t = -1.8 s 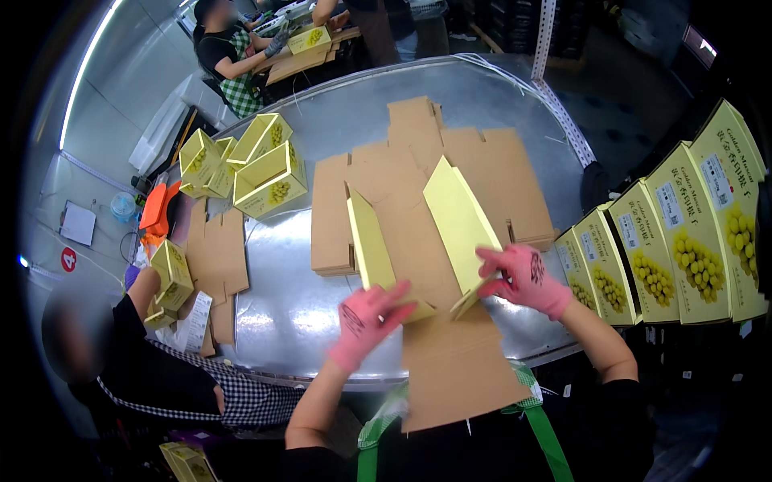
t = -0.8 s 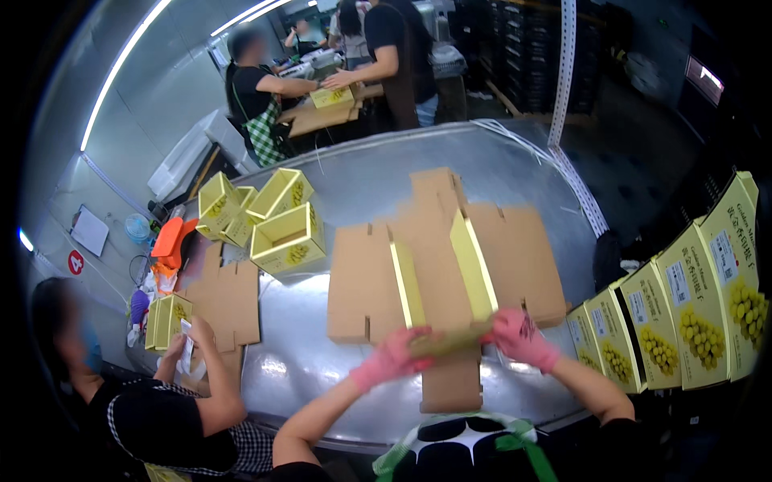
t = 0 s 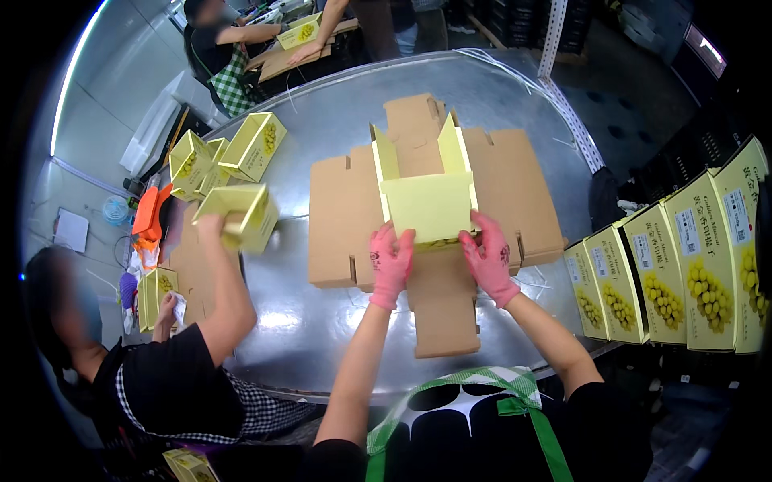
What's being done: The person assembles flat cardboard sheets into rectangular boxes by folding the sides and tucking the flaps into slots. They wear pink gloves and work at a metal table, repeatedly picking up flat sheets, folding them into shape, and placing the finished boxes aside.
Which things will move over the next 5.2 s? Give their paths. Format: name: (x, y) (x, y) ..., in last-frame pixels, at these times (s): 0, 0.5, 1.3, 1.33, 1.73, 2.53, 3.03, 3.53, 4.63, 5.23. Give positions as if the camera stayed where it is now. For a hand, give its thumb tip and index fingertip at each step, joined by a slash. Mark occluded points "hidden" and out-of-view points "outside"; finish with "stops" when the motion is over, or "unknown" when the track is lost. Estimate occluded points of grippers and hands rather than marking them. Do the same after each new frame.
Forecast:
yellow grape-print cardboard box: (423, 193) (432, 183) (431, 186) (430, 186) (433, 187) (438, 247) (441, 246) (445, 251) (424, 252) (413, 261)
left hand: (410, 234)/(407, 227) (422, 231)/(392, 210) (419, 239)/(402, 233) (420, 239)/(403, 231) (419, 242)/(407, 231) (408, 254)/(391, 232) (412, 254)/(397, 231) (420, 256)/(404, 230) (457, 337)/(467, 298) (455, 337)/(478, 297)
right hand: (461, 241)/(469, 221) (456, 239)/(452, 214) (447, 241)/(456, 228) (446, 242)/(455, 229) (448, 245)/(460, 233) (457, 321)/(447, 310) (456, 323)/(431, 311) (458, 319)/(431, 314) (479, 288)/(480, 264) (459, 262)/(461, 249)

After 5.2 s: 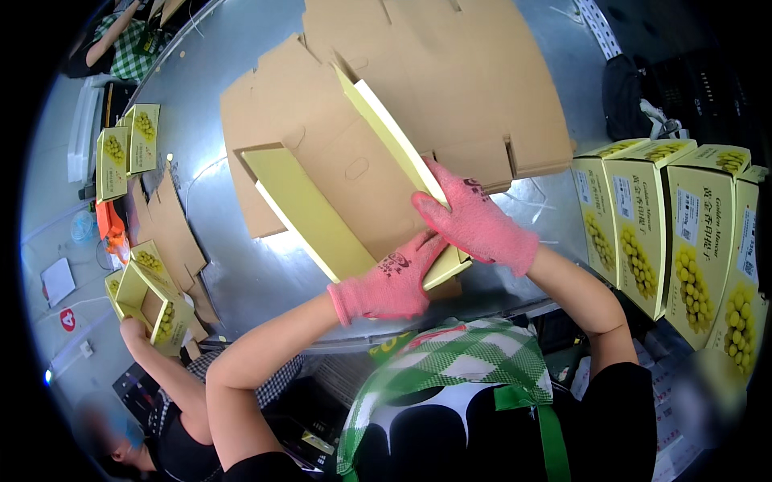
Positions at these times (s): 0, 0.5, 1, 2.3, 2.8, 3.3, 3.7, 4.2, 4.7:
yellow grape-print cardboard box: (359, 193) (374, 215) (390, 232) (424, 219) (448, 228) (406, 225) (415, 232) (404, 209) (407, 204)
left hand: (424, 299)/(454, 237) (433, 321)/(457, 271) (450, 340)/(454, 287) (437, 335)/(469, 289) (416, 351)/(459, 303) (444, 343)/(466, 290) (301, 311)/(300, 274) (355, 266)/(364, 238) (353, 262)/(356, 228)
right hand: (417, 199)/(422, 170) (430, 234)/(433, 189) (448, 261)/(454, 202) (470, 275)/(466, 265) (525, 246)/(520, 224) (468, 216)/(466, 185) (530, 240)/(517, 209) (466, 235)/(466, 191) (452, 227)/(462, 170)

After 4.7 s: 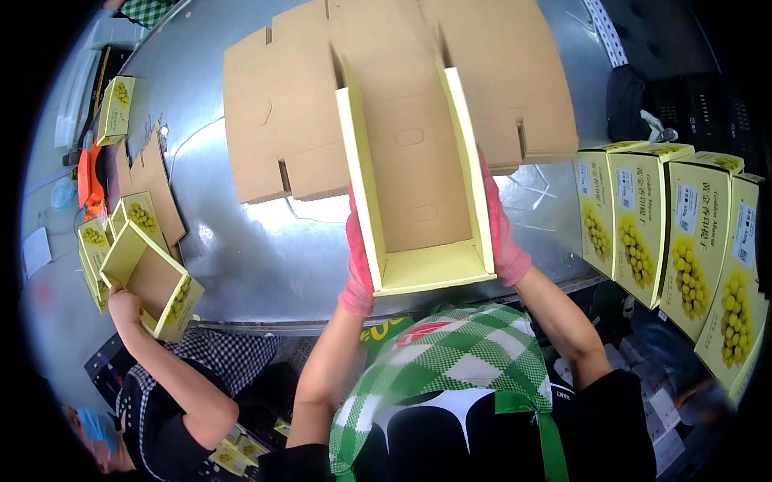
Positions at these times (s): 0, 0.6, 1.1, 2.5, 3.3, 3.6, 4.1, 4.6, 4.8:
yellow grape-print cardboard box: (415, 175) (418, 162) (413, 171) (385, 167) (432, 228) (423, 232) (426, 237) (415, 234) (415, 228)
left hand: (351, 233)/(356, 198) (450, 290)/(454, 252) (434, 281)/(435, 264) (322, 106)/(283, 85) (409, 188)/(416, 162) (365, 190)/(357, 171) (376, 196)/(378, 151) (428, 161)/(410, 98) (430, 158)/(411, 98)
right hand: (465, 198)/(476, 144) (510, 199)/(491, 172) (485, 185)/(471, 157) (405, 84)/(410, 49) (447, 30)/(422, 40) (445, 118)/(462, 138) (431, 179)/(432, 141) (432, 140)/(426, 112) (469, 118)/(433, 116)

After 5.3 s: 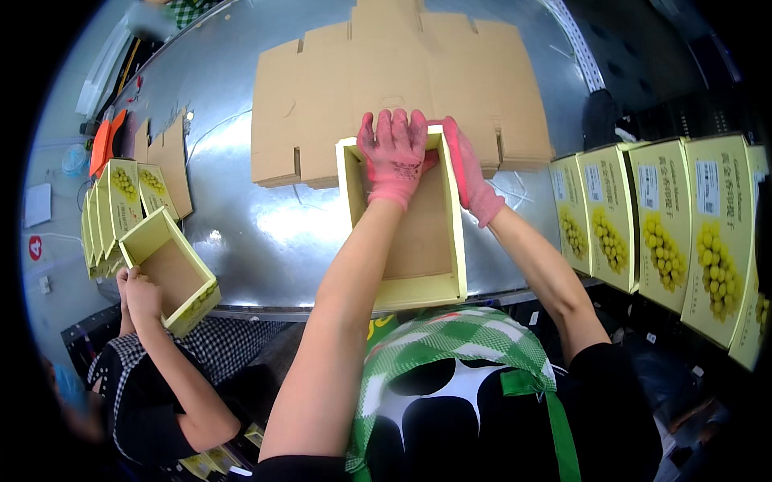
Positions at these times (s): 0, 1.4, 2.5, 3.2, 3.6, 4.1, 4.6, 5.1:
yellow grape-print cardboard box: (402, 219) (393, 216) (408, 204) (170, 127) (188, 111) (153, 258) stops
yellow and brown cardboard box blank: (396, 94) (396, 94) (396, 94) (396, 94) (396, 94) (397, 101) (400, 105) (385, 124)
left hand: (416, 138)/(414, 112) (343, 123)/(375, 129) (337, 149)/(335, 130) (174, 166)/(172, 166) (198, 134)/(197, 133) (230, 104)/(200, 111) (263, 125)/(238, 115) (322, 138)/(280, 133)
right hand: (451, 117)/(421, 131) (388, 144)/(367, 106) (452, 119)/(440, 106) (406, 191)/(409, 172) (456, 169)/(454, 161) (529, 113)/(556, 115) (519, 109)/(542, 109) (462, 107)/(488, 106)

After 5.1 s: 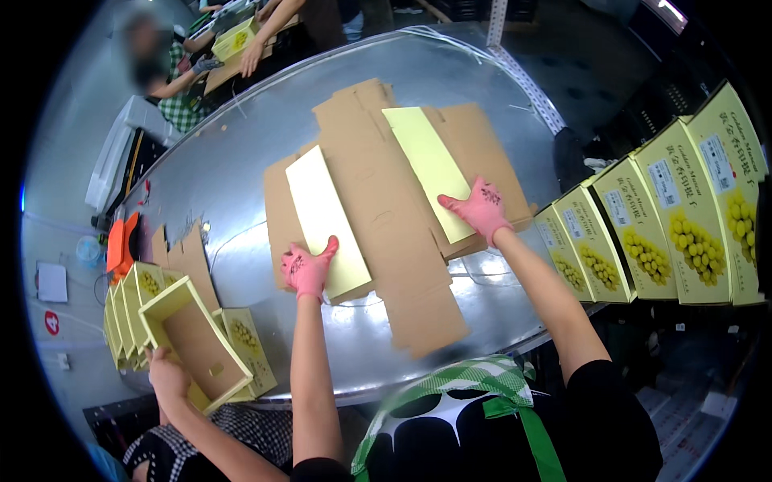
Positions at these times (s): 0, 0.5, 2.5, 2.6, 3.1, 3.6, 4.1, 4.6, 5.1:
yellow and brown cardboard box blank: (386, 223) (386, 224) (376, 257) (380, 275) (369, 278) (357, 275) (359, 240) (398, 295) (393, 250)
left hand: (335, 245)/(297, 244) (335, 241)/(307, 243) (304, 310)/(315, 316) (369, 329)/(356, 331) (400, 357)/(394, 339) (393, 347)/(394, 330) (362, 293)/(350, 276) (401, 357)/(413, 337) (387, 331)/(391, 300)
right hand: (448, 195)/(469, 186) (436, 188)/(436, 172) (455, 244)/(466, 221) (436, 322)/(454, 299) (469, 317)/(450, 304) (455, 305)/(437, 277) (457, 219)/(450, 186) (465, 317)/(444, 312) (455, 301)/(424, 293)

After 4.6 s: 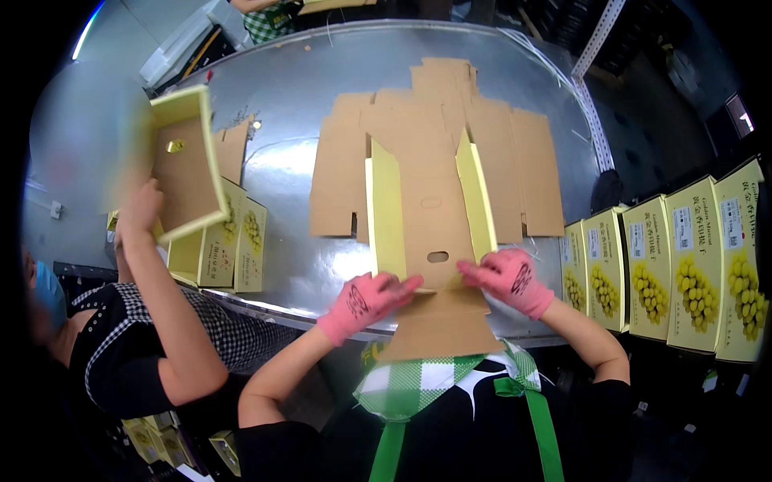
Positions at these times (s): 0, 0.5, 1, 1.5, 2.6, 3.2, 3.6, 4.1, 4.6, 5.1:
yellow and brown cardboard box blank: (432, 223) (440, 192) (439, 144) (447, 138) (433, 167) (432, 167) (434, 169) (430, 166) (418, 170) (413, 181)
left hand: (400, 297)/(422, 278) (396, 270)/(413, 240) (407, 199)/(406, 199) (423, 192)/(411, 157) (396, 186)/(386, 169) (398, 186)/(397, 180) (395, 184)/(373, 159) (437, 231)/(463, 220) (454, 238)/(471, 217) (378, 169)/(352, 150)
right hand: (475, 280)/(460, 264) (471, 261)/(449, 239) (468, 211)/(482, 168) (461, 212)/(470, 169) (452, 240)/(421, 224) (461, 239)/(421, 232) (451, 242)/(429, 216) (483, 197)/(472, 188) (479, 209)/(475, 195) (415, 136)/(409, 116)

